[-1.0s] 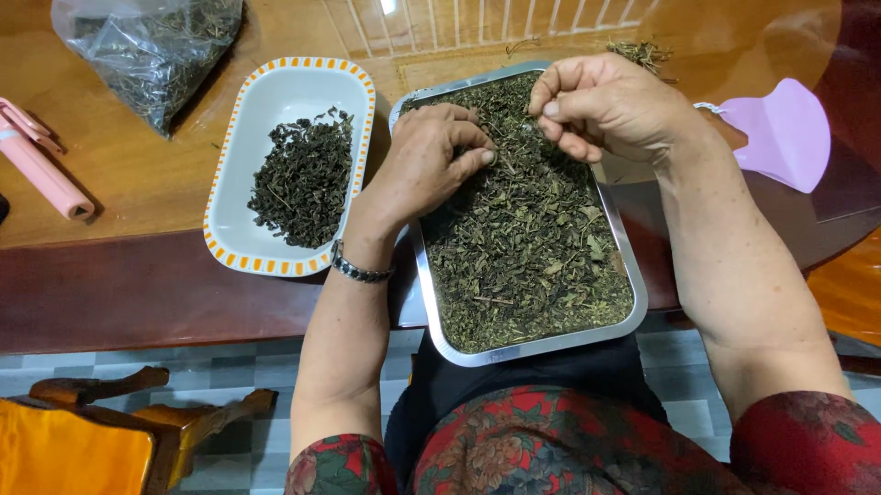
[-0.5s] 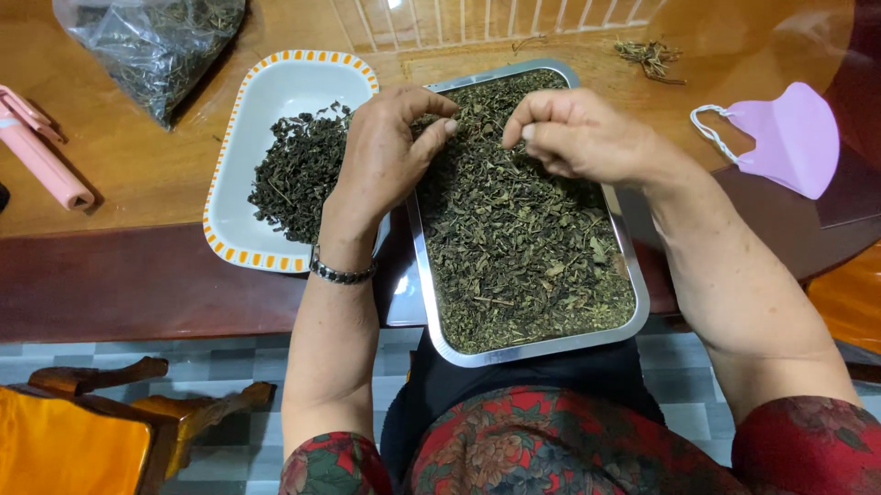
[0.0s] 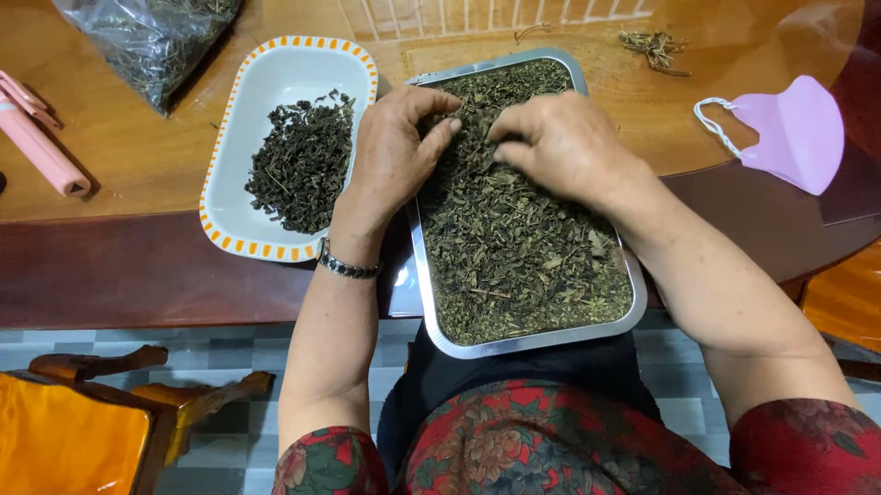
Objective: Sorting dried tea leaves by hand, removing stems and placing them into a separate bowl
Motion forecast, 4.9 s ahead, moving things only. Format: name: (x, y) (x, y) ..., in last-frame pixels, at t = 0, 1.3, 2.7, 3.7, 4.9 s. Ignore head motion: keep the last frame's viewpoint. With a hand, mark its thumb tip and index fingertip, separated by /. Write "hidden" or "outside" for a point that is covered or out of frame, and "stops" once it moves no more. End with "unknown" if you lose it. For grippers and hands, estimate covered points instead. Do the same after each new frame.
small pinch of dried tea leaves: hidden hidden (544, 98) (520, 151) hidden
left hand: (455, 122)/(458, 104) (459, 130)/(460, 122) (479, 129)/(475, 131) (462, 122)/(464, 114) (489, 137)/(486, 138)
right hand: (493, 157)/(484, 142) (526, 118)/(531, 119) (516, 144)/(523, 142) (534, 111)/(539, 117) (558, 91)/(549, 76)

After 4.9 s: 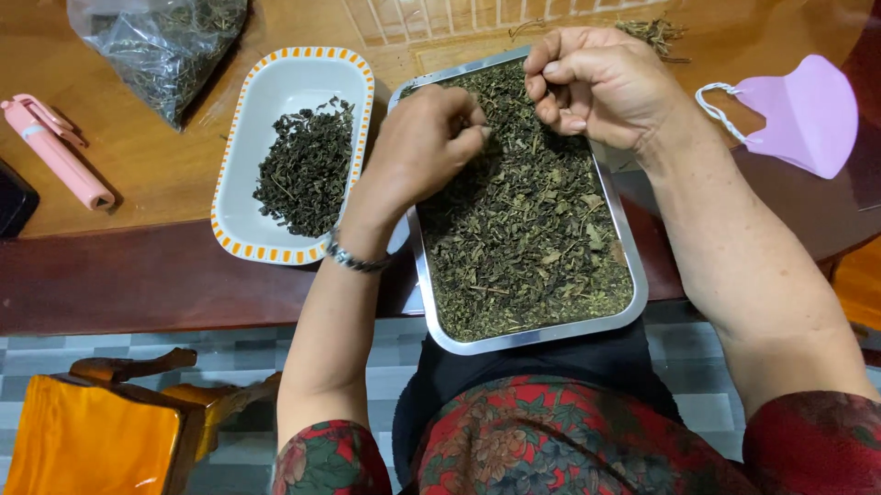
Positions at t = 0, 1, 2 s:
left hand: (480, 133)/(477, 134) (435, 116)/(425, 121) (441, 114)/(448, 99)
right hand: (546, 83)/(535, 69) (476, 207)/(458, 203) (492, 162)/(498, 150)

